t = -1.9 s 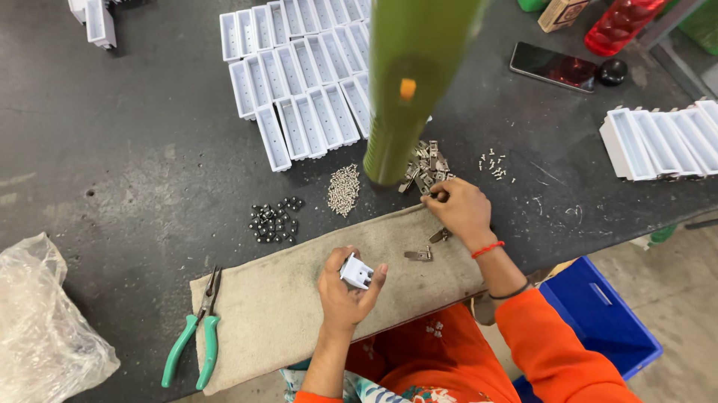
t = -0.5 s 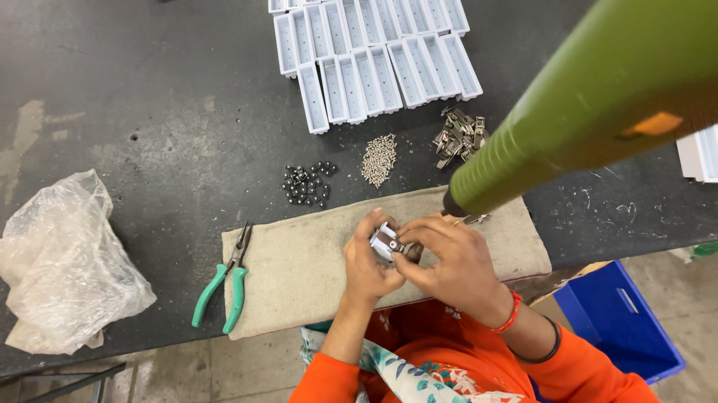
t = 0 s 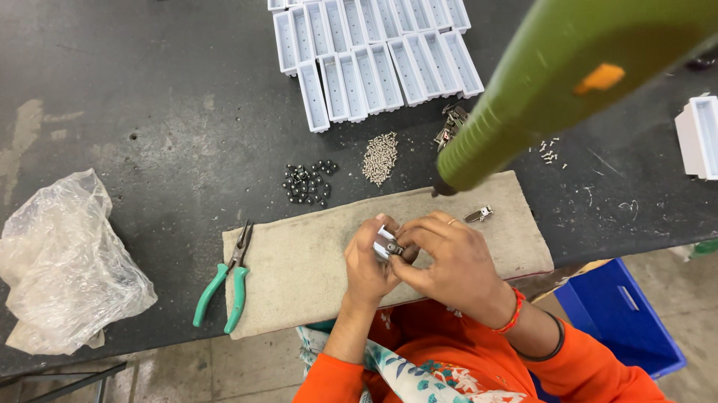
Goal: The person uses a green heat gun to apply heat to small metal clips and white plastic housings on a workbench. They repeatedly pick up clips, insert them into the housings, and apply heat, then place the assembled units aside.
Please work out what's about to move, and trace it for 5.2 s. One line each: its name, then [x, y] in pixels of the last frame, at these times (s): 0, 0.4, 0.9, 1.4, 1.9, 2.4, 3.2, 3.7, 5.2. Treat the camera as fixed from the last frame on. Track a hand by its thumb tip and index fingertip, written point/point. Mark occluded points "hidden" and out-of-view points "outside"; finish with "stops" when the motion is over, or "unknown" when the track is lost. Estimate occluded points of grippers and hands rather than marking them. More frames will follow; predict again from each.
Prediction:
green electric screwdriver-style tool: [567, 73] [567, 73] [567, 73] [567, 73] [567, 73] [567, 73] [567, 73] [567, 73] [575, 182]
white plastic housing: [385, 244] [387, 246] [387, 244] [390, 246] [388, 250] [392, 249] [398, 245] [399, 242] [401, 236]
small metal clip: [395, 247] [395, 252] [399, 243] [398, 252] [396, 256] [400, 255] [404, 249] [406, 245] [409, 241]
left hand: [420, 244]/[381, 217] [418, 250]/[385, 219] [414, 253]/[386, 218] [420, 245]/[391, 219] [419, 249]/[387, 222] [421, 249]/[392, 223] [424, 250]/[395, 219] [428, 241]/[395, 216] [430, 240]/[397, 210]
right hand: [399, 260]/[403, 246] [401, 266]/[404, 244] [403, 269]/[398, 248] [394, 177]/[395, 171] [396, 179]/[395, 173] [414, 213]/[412, 206] [409, 248]/[412, 240] [466, 216]/[465, 213] [533, 199]/[544, 141]

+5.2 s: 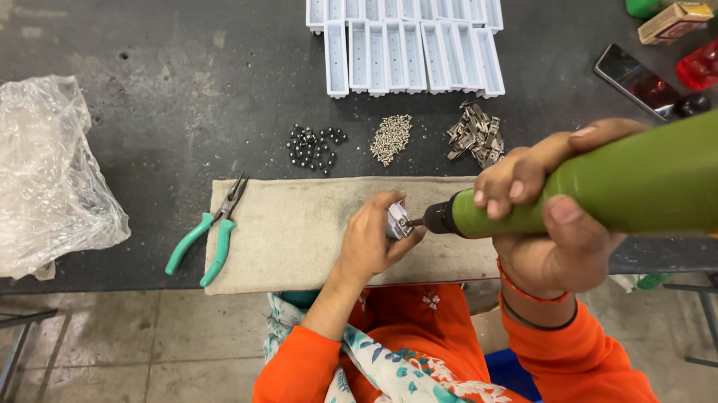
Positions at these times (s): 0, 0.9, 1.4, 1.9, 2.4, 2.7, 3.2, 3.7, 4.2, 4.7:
green electric screwdriver-style tool: [611, 185] [563, 226] [509, 206] [615, 136] outside stops
white plastic housing: [397, 221] [398, 220] [392, 222] [400, 216] [437, 239] [439, 241] [462, 251] [655, 181] [684, 186] [684, 186]
small metal clip: [404, 226] [420, 232] [428, 242] [418, 220] [447, 226] [441, 228] hidden hidden hidden hidden
left hand: [424, 229]/[399, 194] [441, 237]/[416, 199] [449, 248]/[423, 213] [424, 225]/[401, 187] [439, 246]/[422, 199] [437, 249]/[418, 201] [397, 241]/[396, 206] [385, 241]/[381, 224] [405, 246]/[399, 229] [413, 226]/[413, 219]
right hand: [561, 196]/[583, 142] [583, 247]/[618, 180] [617, 261]/[631, 192] [579, 175]/[615, 116] [457, 240]/[462, 230] [448, 245]/[456, 234] [441, 266]/[443, 259] [613, 191]/[627, 197] [538, 215]/[546, 215] [455, 210]/[457, 201]

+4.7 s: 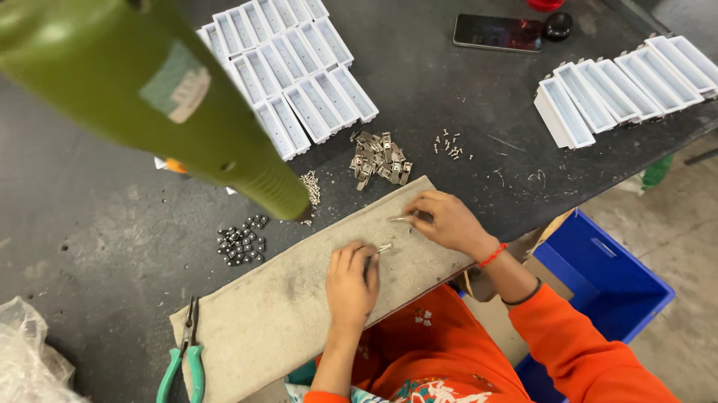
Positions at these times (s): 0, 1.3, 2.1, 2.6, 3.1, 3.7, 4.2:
white plastic housing: [227, 163] [227, 163] [227, 163] [227, 163] [227, 163] [227, 163] [258, 237]
small metal clip: [383, 249] [379, 207] stops
left hand: [374, 257]/[371, 250] [381, 243]/[376, 232] [379, 249]/[375, 243] outside/[62, 380] outside [256, 189]/[238, 174] [207, 221]/[231, 232]
right hand: [407, 222]/[405, 212] [417, 243]/[412, 236] [447, 156]/[446, 151] unknown

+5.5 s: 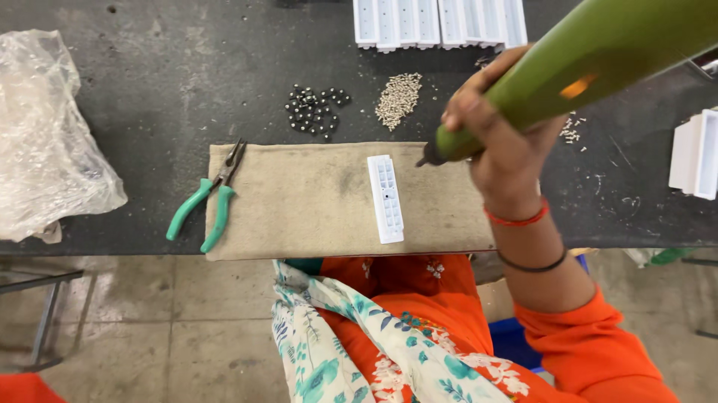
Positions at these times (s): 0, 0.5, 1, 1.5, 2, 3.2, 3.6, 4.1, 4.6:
green electric screwdriver-style tool: [578, 67] [535, 102] [508, 110] [534, 97] [520, 110] [577, 111] [559, 111] [558, 123] [562, 96]
right hand: [470, 98]/[493, 70] [423, 148]/[446, 117] [410, 151]/[432, 130] [419, 142]/[443, 118] [406, 152]/[428, 131] [445, 147]/[473, 129] [427, 149]/[454, 129] [421, 153]/[448, 135] [425, 145]/[452, 124]

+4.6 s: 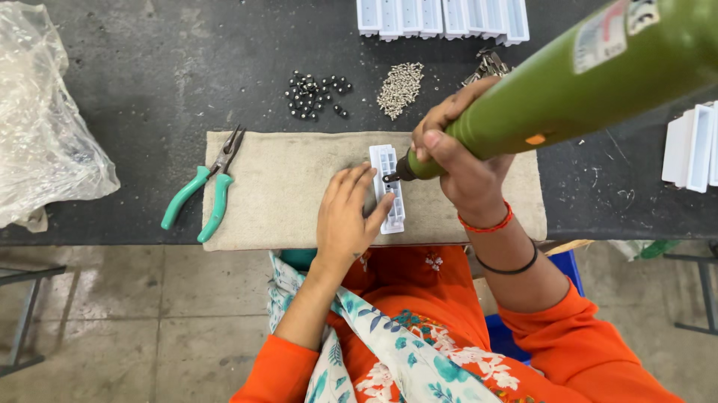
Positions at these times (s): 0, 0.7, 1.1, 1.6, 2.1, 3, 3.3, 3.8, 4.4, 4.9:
green electric screwdriver-style tool: [561, 90] [568, 96] [557, 98] [543, 98] [594, 69] [666, 98] [650, 117] [651, 120] [637, 58] outside
white plastic housing: [387, 189] [387, 189] [387, 189] [389, 188] [390, 184] [415, 175] [414, 176] [413, 178] [416, 181] [393, 186]
left hand: [391, 197]/[372, 167] [389, 187]/[387, 169] [394, 192]/[375, 161] [397, 195]/[367, 151] [395, 211]/[372, 188] [425, 190]/[413, 159] [422, 191]/[411, 162] [422, 196]/[412, 164] [427, 189]/[412, 152] [404, 196]/[398, 164]
right hand: [430, 134]/[458, 113] [439, 131]/[464, 115] [432, 134]/[456, 119] [414, 139]/[437, 120] [483, 106]/[510, 84] [550, 119]/[583, 93] [535, 135]/[565, 108] [534, 146]/[563, 118] [511, 138]/[533, 75] [410, 218]/[409, 192]

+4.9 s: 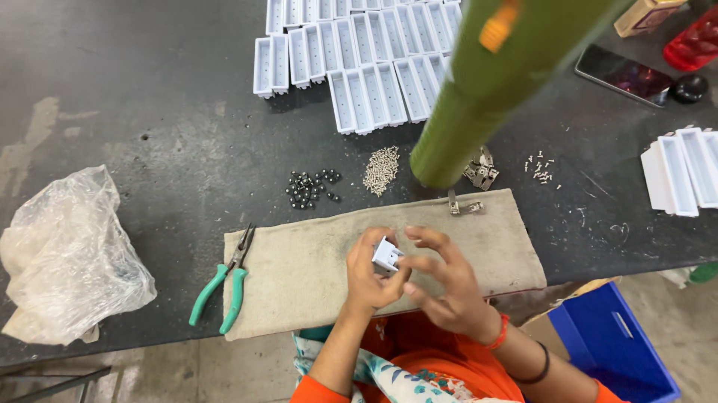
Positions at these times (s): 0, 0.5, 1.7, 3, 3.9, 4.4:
white plastic housing: [387, 256] [390, 261] [381, 258] [381, 259] [383, 258] [359, 319]
left hand: [404, 261]/[391, 233] [400, 266]/[393, 238] [394, 262]/[386, 234] [394, 264]/[383, 237] [396, 263]/[386, 235] [344, 340]/[337, 276]
right hand: [409, 282]/[404, 259] [446, 191]/[448, 181] [447, 145]/[449, 119] [427, 245]/[421, 230] [402, 242]/[419, 233] [409, 241]/[416, 231]

